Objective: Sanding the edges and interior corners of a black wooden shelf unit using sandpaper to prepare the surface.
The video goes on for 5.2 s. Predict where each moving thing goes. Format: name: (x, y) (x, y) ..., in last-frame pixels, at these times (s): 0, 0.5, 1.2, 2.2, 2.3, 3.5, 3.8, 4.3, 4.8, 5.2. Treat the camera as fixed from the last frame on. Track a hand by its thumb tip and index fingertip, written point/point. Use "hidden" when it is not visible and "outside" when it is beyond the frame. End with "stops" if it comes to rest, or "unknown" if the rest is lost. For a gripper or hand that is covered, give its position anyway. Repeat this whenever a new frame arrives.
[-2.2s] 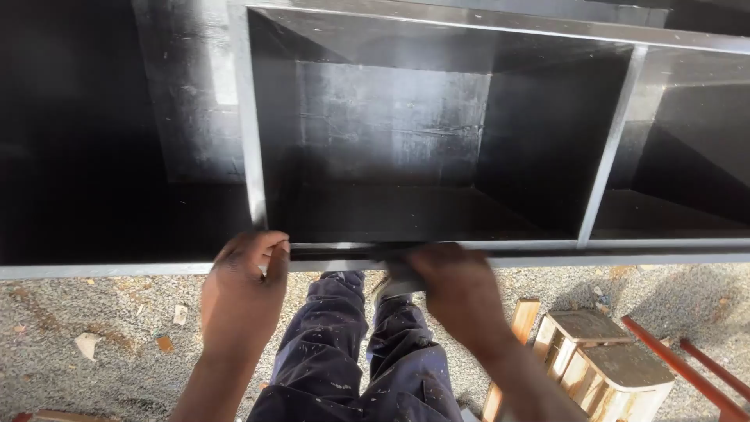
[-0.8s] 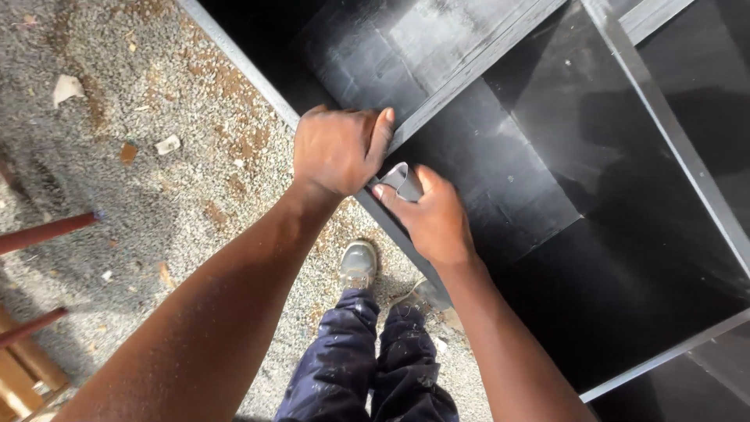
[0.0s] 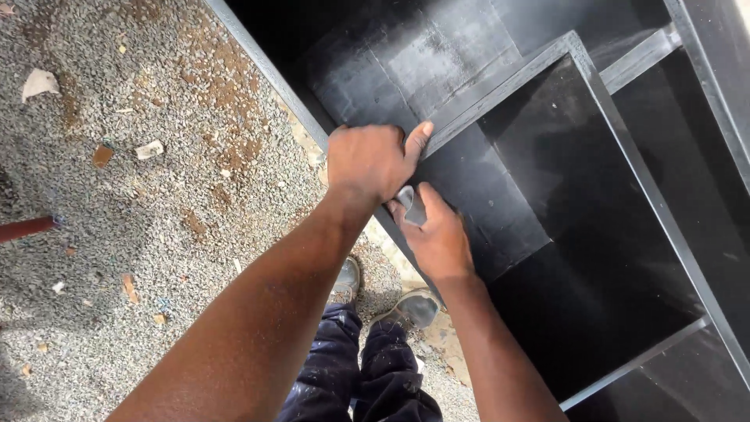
folded gray sandpaper: (411, 205) (410, 195) (411, 193) (414, 192) (412, 193) (412, 193) (414, 191) (434, 223) (414, 195) (416, 192)
left hand: (428, 128)/(392, 161) (417, 129)/(392, 165) (414, 118)/(395, 162) (409, 124)/(394, 165) (409, 126)/(393, 165) (413, 122)/(398, 162) (412, 123)/(398, 163) (413, 119)/(399, 162) (412, 119)/(399, 162) (405, 114)/(399, 158)
right hand: (395, 202)/(410, 207) (391, 194)/(400, 200) (390, 193)/(398, 186) (392, 205)/(401, 200) (386, 202)/(395, 197) (381, 201)/(389, 188) (383, 198)/(392, 185) (409, 226)/(422, 226) (389, 195)/(399, 177) (395, 192)/(398, 180)

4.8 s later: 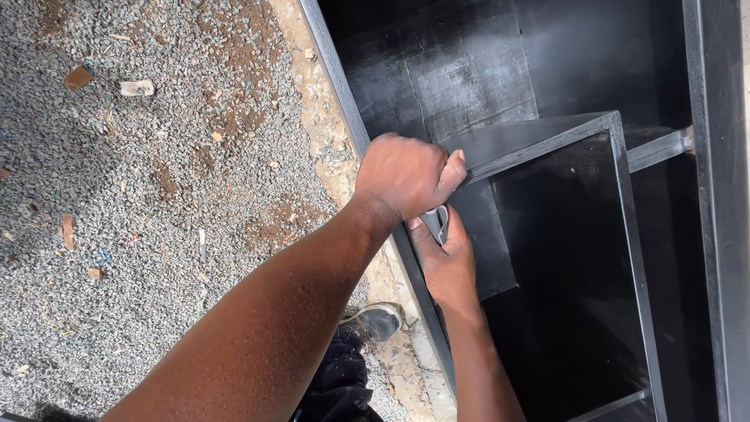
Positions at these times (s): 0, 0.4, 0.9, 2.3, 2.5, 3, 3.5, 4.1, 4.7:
folded gray sandpaper: (435, 223) (434, 219) (432, 228) (430, 245) (463, 322) (453, 290) (459, 286) (458, 283) (467, 350)
left hand: (462, 152)/(430, 187) (458, 145)/(431, 184) (461, 142)/(434, 182) (456, 153)/(422, 181) (457, 153)/(421, 181) (457, 152)/(422, 180) (390, 155)/(361, 107) (399, 216)/(385, 244) (425, 294)/(419, 319)
right hand: (412, 217)/(422, 200) (414, 214)/(418, 203) (414, 226)/(422, 223) (416, 240)/(438, 260) (445, 319)/(462, 339) (436, 289)/(451, 308) (437, 286)/(457, 307) (431, 282)/(452, 295) (447, 351)/(453, 352)

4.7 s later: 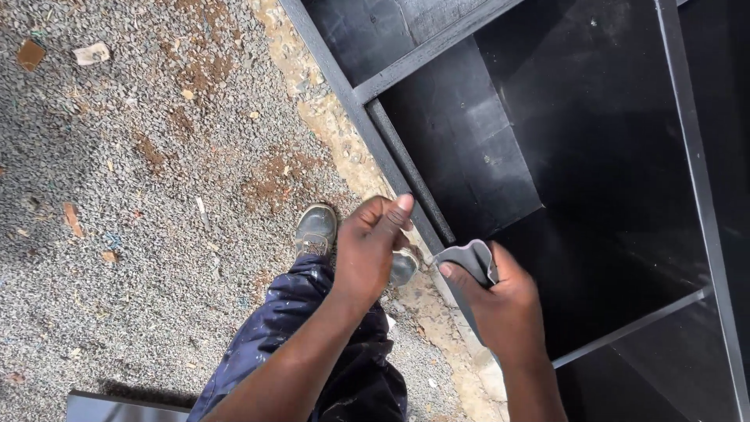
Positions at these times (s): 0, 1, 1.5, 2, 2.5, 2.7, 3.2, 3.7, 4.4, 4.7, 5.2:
folded gray sandpaper: (468, 261) (436, 214) (417, 179) (414, 170) (398, 145) (443, 231) (459, 257) (463, 309) (476, 301) (444, 274) (444, 267)
left hand: (405, 201)/(404, 233) (359, 152)/(392, 186) (343, 156)/(418, 176) (345, 119)/(402, 187) (347, 103)/(396, 181) (348, 121)/(391, 186) (397, 170)/(396, 178) (428, 218)/(402, 230) (361, 113)/(352, 147) (399, 193)/(398, 218) (356, 113)/(370, 134)
right hand: (443, 266)/(453, 268) (416, 212)/(428, 224) (396, 174)/(421, 198) (393, 170)/(414, 186) (379, 147)/(397, 163) (421, 227)/(438, 253) (439, 256)/(465, 239) (454, 316)/(471, 281) (454, 310)/(498, 279) (446, 276)/(444, 245) (441, 265)/(443, 244)

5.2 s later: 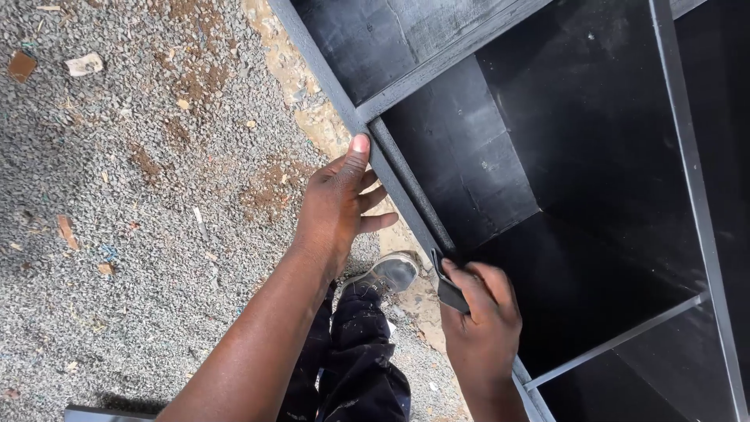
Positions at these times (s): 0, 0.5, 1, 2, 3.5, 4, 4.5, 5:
folded gray sandpaper: (449, 285) (442, 271) (429, 228) (386, 203) (445, 346) (409, 309) (379, 292) (382, 291)
left hand: (360, 138)/(371, 151) (360, 140)/(370, 154) (343, 107)/(312, 77) (329, 80)/(330, 90) (439, 185)/(412, 193) (430, 166)/(399, 156) (405, 169)/(389, 156) (423, 166)/(397, 159)
right hand: (446, 282)/(447, 262) (431, 262)/(437, 247) (410, 217)/(417, 207) (382, 208)/(379, 190) (475, 307)/(459, 301) (457, 290)/(440, 296) (433, 272)/(416, 282) (442, 294)/(425, 291)

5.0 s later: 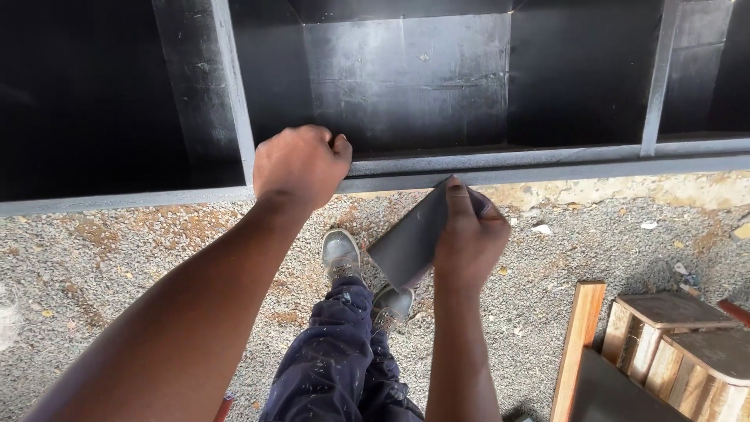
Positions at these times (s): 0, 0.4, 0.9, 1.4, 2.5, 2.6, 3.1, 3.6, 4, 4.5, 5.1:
folded gray sandpaper: (416, 238) (350, 249) (348, 245) (421, 227) (374, 247) (429, 235) (450, 235) (435, 211) (488, 202) (429, 209) (418, 217)
left hand: (340, 142)/(329, 158) (341, 144)/(332, 165) (344, 140)/(330, 160) (352, 137)/(332, 161) (349, 134)/(328, 164) (364, 139)/(334, 165) (479, 139)/(423, 172) (443, 126)/(417, 158) (415, 133)/(428, 145) (423, 132)/(438, 145) (423, 130)/(437, 143)
right hand: (456, 189)/(445, 201) (386, 190)/(374, 221) (391, 197)/(378, 215) (473, 194)/(455, 205) (405, 193)/(393, 220) (476, 191)/(460, 208) (491, 211)/(477, 225) (480, 176)/(469, 189) (537, 180)/(525, 188) (473, 178)/(459, 196) (449, 176)/(438, 194)

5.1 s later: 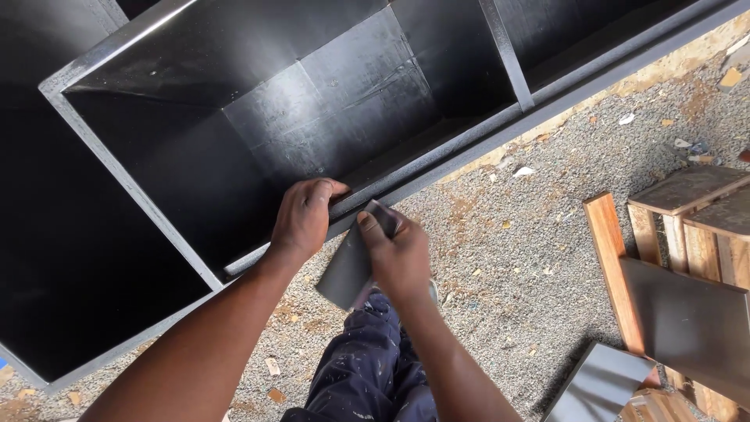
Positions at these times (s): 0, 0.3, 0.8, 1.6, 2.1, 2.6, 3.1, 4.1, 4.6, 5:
folded gray sandpaper: (352, 260) (370, 251) (398, 226) (389, 248) (444, 210) (453, 219) (466, 207) (461, 212) (461, 208) (439, 230)
left hand: (326, 185)/(350, 182) (326, 184)/(351, 183) (351, 180)/(353, 201) (374, 172)/(351, 204) (360, 170)/(348, 196) (429, 144)/(403, 174) (426, 140)/(404, 177) (429, 137)/(404, 172) (436, 145)/(402, 174) (436, 146)/(401, 175)
right hand: (360, 217)/(362, 232) (384, 209)/(384, 219) (423, 179)/(414, 196) (408, 187)/(405, 204) (468, 159)/(460, 185) (464, 160)/(460, 183) (488, 149)/(474, 165) (471, 153)/(471, 163) (483, 152)/(479, 171) (449, 177)/(449, 202)

